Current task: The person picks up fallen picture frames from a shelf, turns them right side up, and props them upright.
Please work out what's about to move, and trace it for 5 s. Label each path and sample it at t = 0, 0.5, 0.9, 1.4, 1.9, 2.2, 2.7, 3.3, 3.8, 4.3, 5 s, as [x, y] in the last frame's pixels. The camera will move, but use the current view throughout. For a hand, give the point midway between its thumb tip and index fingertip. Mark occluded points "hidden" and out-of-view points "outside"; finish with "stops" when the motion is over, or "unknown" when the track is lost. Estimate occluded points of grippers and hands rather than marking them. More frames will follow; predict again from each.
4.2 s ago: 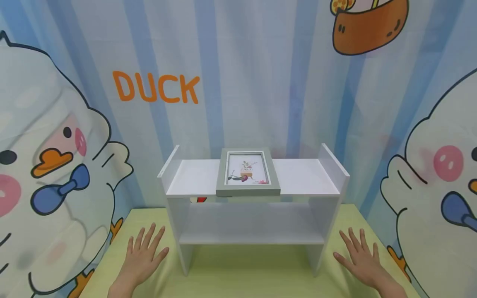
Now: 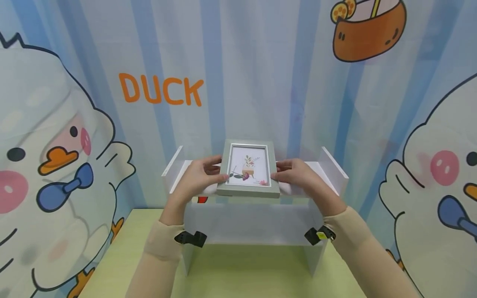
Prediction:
gray picture frame: [249, 167] [248, 161] [249, 153] [251, 148] [252, 145] [252, 144] [252, 145] [255, 145] [255, 144] [257, 142] [259, 141]
left hand: [226, 165] [224, 160] [226, 153] [227, 152] [229, 155] [229, 157] [230, 161] [236, 162] [242, 163] [248, 164] [257, 166]
right hand: [270, 168] [269, 164] [271, 158] [273, 154] [275, 151] [274, 149] [272, 147] [278, 140] [281, 125] [274, 120] [264, 118]

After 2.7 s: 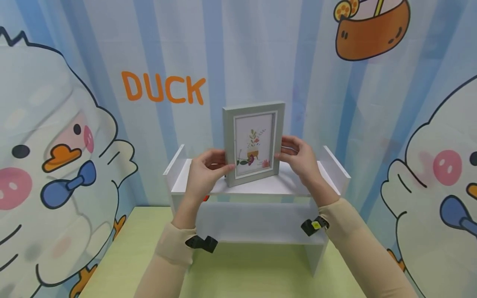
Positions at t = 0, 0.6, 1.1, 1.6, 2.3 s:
left hand: [232, 160] [237, 161] [244, 162] [249, 163] [258, 165]
right hand: [274, 146] [279, 139] [283, 124] [276, 119] [266, 117]

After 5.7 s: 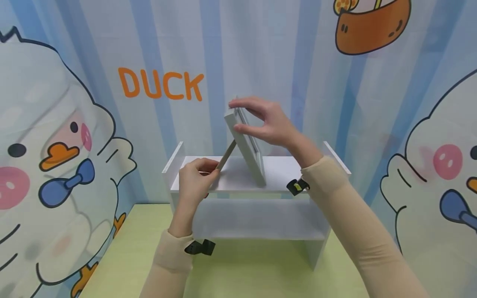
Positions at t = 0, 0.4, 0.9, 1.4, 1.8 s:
left hand: [219, 165] [221, 165] [233, 155] [249, 154] [251, 156]
right hand: [234, 120] [235, 119] [253, 110] [252, 121] [249, 129]

